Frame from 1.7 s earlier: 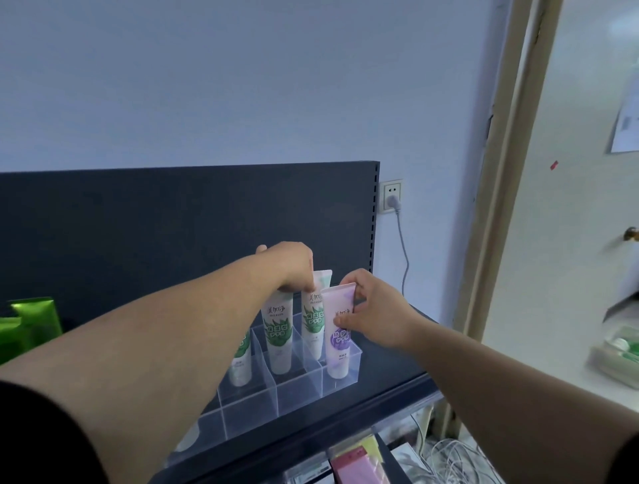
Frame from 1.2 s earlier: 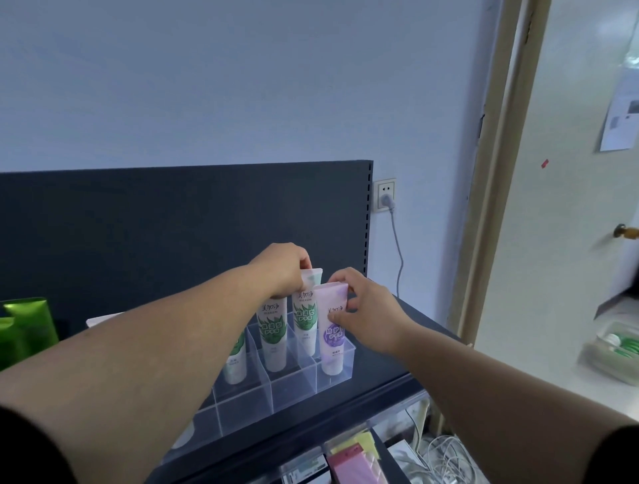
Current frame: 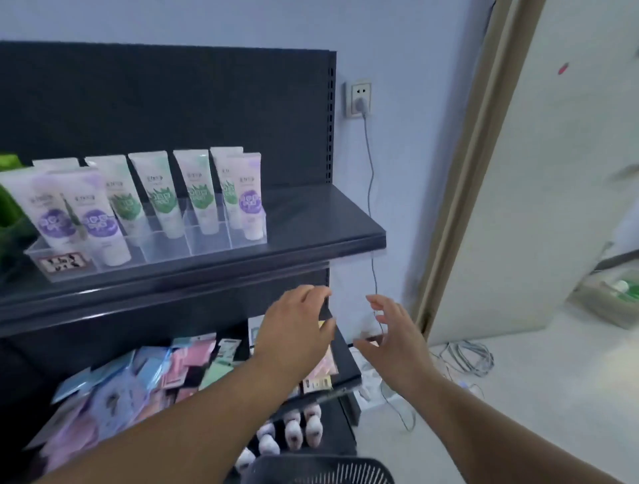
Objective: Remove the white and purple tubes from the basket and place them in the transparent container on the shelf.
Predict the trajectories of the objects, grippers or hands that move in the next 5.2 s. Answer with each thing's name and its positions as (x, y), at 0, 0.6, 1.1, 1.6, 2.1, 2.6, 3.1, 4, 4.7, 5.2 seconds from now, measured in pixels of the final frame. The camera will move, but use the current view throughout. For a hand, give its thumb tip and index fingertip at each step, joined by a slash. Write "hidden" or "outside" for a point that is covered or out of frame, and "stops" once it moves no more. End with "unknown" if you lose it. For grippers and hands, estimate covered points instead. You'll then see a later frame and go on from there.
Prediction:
pale purple tube: hidden outside outside outside outside outside (238, 434) (43, 184) (108, 173) (119, 204)
pale purple tube: hidden outside outside outside outside (329, 478) (326, 359) (254, 190) (203, 185) (204, 210)
left hand: (337, 310)/(333, 281) outside/(296, 457) outside outside outside outside (250, 423)/(231, 423) (91, 156)/(73, 153) (133, 153)/(130, 154) (148, 178)/(123, 180)
right hand: (354, 339)/(364, 296) outside/(361, 456) outside outside outside outside (321, 409)/(326, 378) (226, 220)/(244, 189) (189, 206)/(203, 193) (193, 223)/(210, 214)

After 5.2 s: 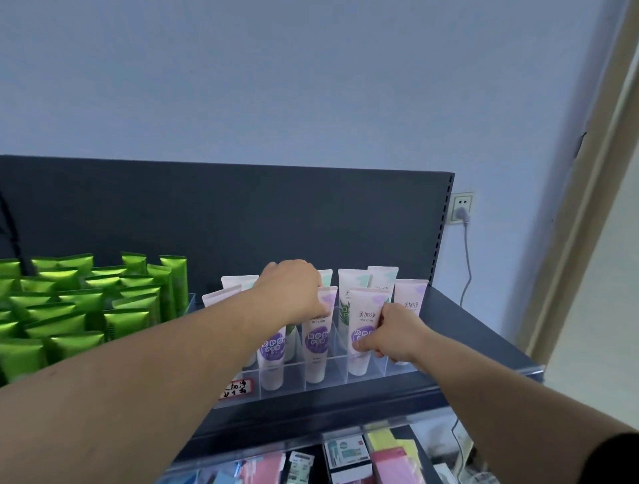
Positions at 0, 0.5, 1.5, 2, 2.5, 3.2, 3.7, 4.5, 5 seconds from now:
pale purple tube: (318, 335) (323, 335) (318, 360) stops
pale purple tube: (363, 331) (360, 331) (361, 333) (362, 351) stops
clear divided container: (318, 371) (318, 371) (318, 371) (318, 371) (318, 371) (318, 371) (323, 368) (305, 383) (290, 390)
pale purple tube: (220, 300) (220, 300) (220, 300) (230, 338) (228, 342) (226, 350) (164, 374) stops
pale purple tube: (272, 346) (272, 346) (272, 346) (270, 344) (266, 344) (272, 394) stops
left hand: (326, 300)/(308, 303) (331, 295)/(323, 298) (307, 279)/(314, 260) (233, 295)/(234, 283) (218, 286)/(228, 289) (230, 293)/(237, 279) (326, 397)/(325, 347) (296, 423)/(295, 370) (276, 437)/(277, 381)
right hand: (355, 347)/(364, 334) (356, 330)/(363, 310) (359, 291)/(354, 271) (270, 300)/(261, 277) (275, 285)/(258, 294) (290, 299)/(282, 277) (363, 384)/(353, 342) (346, 415)/(333, 370) (334, 434)/(318, 379)

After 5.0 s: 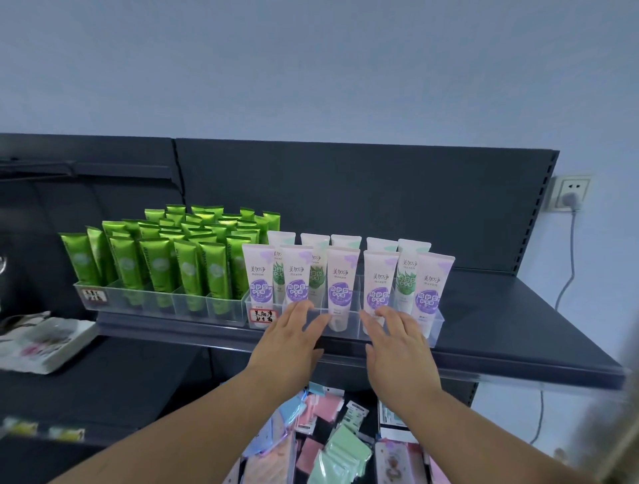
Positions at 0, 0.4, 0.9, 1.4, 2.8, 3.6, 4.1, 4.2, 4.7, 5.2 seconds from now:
white tube with green label: (407, 277) (407, 277) (407, 277) (407, 277) (407, 277) (407, 277) (407, 277) (407, 277) (407, 277) (388, 264)
left hand: (322, 343)/(329, 306) (320, 347)/(326, 307) (288, 277)/(301, 253) (266, 217)/(277, 207) (273, 231)/(279, 230) (306, 230)/(306, 233) (302, 230)/(300, 234) (302, 232)/(301, 235) (307, 236)/(305, 238) (311, 238)/(309, 238)
right hand: (369, 358)/(363, 315) (368, 344)/(360, 300) (327, 256)/(327, 245) (312, 230)/(311, 223) (306, 223)/(300, 222) (332, 236)/(332, 237) (348, 228)/(345, 225) (361, 235)/(361, 229) (366, 240)/(365, 239) (392, 240)/(395, 235)

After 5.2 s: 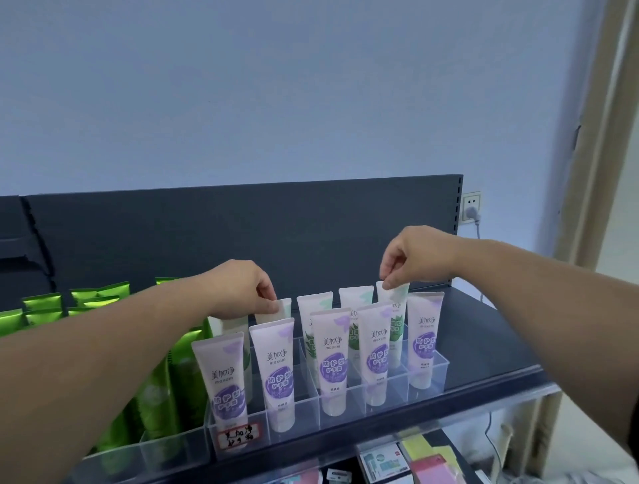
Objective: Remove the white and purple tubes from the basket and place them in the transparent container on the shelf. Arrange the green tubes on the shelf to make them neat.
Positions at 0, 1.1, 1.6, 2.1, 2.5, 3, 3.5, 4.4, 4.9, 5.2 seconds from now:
pale purple tube: (423, 340) (411, 342) (408, 341) (407, 342) (411, 345) (411, 345) hidden hidden hidden hidden
left hand: (282, 305)/(276, 304) (351, 288)/(346, 291) (349, 285)/(346, 295) (353, 282)/(346, 295) (246, 244)/(242, 255) outside outside outside outside outside
right hand: (381, 287)/(382, 281) (413, 316)/(403, 308) (413, 319)/(399, 306) (411, 317)/(395, 305) (331, 269)/(321, 258) (104, 286)/(99, 285) outside outside outside outside

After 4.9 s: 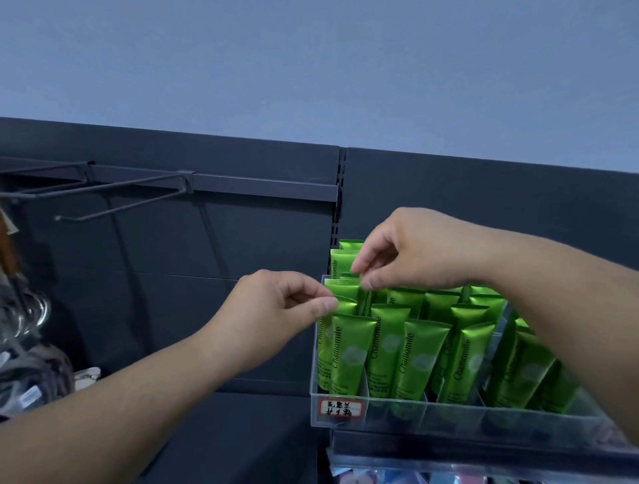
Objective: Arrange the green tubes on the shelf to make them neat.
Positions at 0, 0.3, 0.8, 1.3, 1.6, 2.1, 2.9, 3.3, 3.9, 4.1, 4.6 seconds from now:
left hand: (341, 302)/(336, 300) (318, 406)/(301, 309) (325, 413)/(318, 322) (324, 413)/(322, 322) (317, 380)/(316, 298) (315, 295)/(331, 304) (331, 274)/(334, 274) (333, 283)/(330, 282) (333, 284)/(327, 284) (329, 282)/(325, 284) (339, 281)/(334, 285)
right hand: (355, 286)/(347, 275) (321, 271)/(308, 256) (322, 272)/(306, 257) (332, 276)/(319, 260) (330, 282)/(318, 266) (337, 287)/(322, 265) (366, 275)/(361, 272) (344, 267)/(343, 271) (347, 265)/(348, 274) (351, 268)/(353, 277) (352, 268)/(349, 268)

